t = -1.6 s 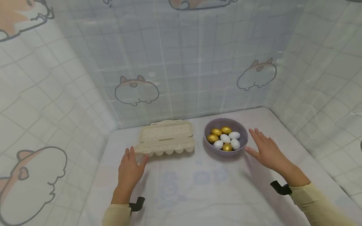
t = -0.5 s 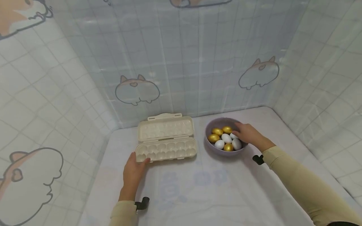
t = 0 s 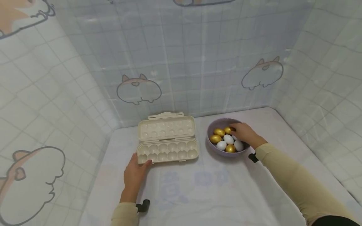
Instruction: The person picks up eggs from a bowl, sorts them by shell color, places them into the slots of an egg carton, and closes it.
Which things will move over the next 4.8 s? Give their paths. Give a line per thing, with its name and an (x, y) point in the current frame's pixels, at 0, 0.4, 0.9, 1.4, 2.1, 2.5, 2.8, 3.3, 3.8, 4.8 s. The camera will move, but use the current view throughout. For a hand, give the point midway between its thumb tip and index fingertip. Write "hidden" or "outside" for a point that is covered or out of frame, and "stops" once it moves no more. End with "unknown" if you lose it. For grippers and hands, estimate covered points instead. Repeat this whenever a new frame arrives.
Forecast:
gold egg: (229, 130) (225, 131) (223, 131) (221, 123) (206, 118) (196, 119) (190, 120) (177, 123) (164, 128) (146, 143)
right hand: (226, 130) (220, 130) (218, 130) (218, 122) (200, 118) (190, 119) (184, 120) (171, 124) (158, 129) (138, 146)

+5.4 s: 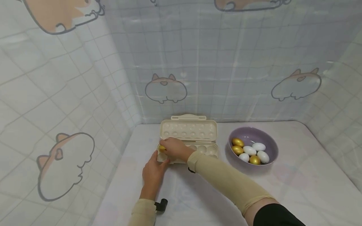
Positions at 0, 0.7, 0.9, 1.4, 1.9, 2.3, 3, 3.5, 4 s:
right hand: (157, 150) (156, 154) (156, 154) (178, 134) (219, 122) (234, 132) (233, 139) (233, 140) (235, 136)

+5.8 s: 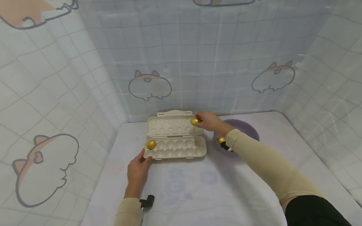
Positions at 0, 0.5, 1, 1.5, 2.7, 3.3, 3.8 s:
gold egg: (195, 121) (184, 124) (174, 128) (167, 133) (159, 145) stops
right hand: (190, 121) (179, 124) (169, 129) (161, 135) (156, 149) (153, 144) (166, 131)

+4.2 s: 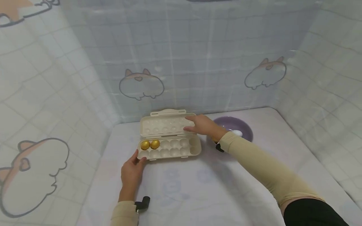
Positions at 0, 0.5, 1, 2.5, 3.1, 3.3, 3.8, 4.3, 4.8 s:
gold egg: hidden (217, 138) (217, 138) (217, 130) (212, 123) (208, 122) (197, 122) (187, 124) (176, 126)
right hand: (179, 123) (202, 123) (212, 135) (213, 131) (207, 125) (204, 124) (193, 125) (183, 126) (173, 129)

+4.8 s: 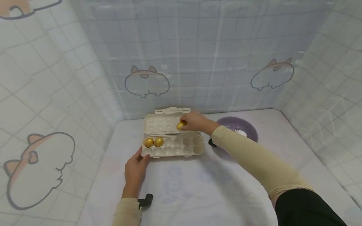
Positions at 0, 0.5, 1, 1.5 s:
gold egg: (181, 125) (172, 132) (167, 141) (166, 143)
right hand: (178, 128) (168, 136) (163, 141) (164, 143)

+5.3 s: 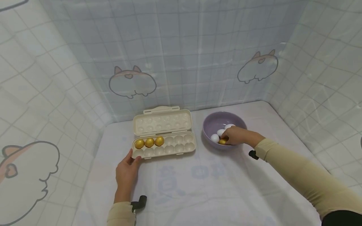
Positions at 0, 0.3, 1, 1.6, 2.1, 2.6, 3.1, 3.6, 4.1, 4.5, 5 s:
gold egg: (223, 141) (223, 140) (219, 125) (205, 122) (188, 123) (176, 129) (169, 137) (167, 142) stops
right hand: (218, 144) (219, 142) (214, 128) (200, 124) (183, 124) (171, 132) (165, 140) (162, 144) (162, 143) (163, 144) (169, 133)

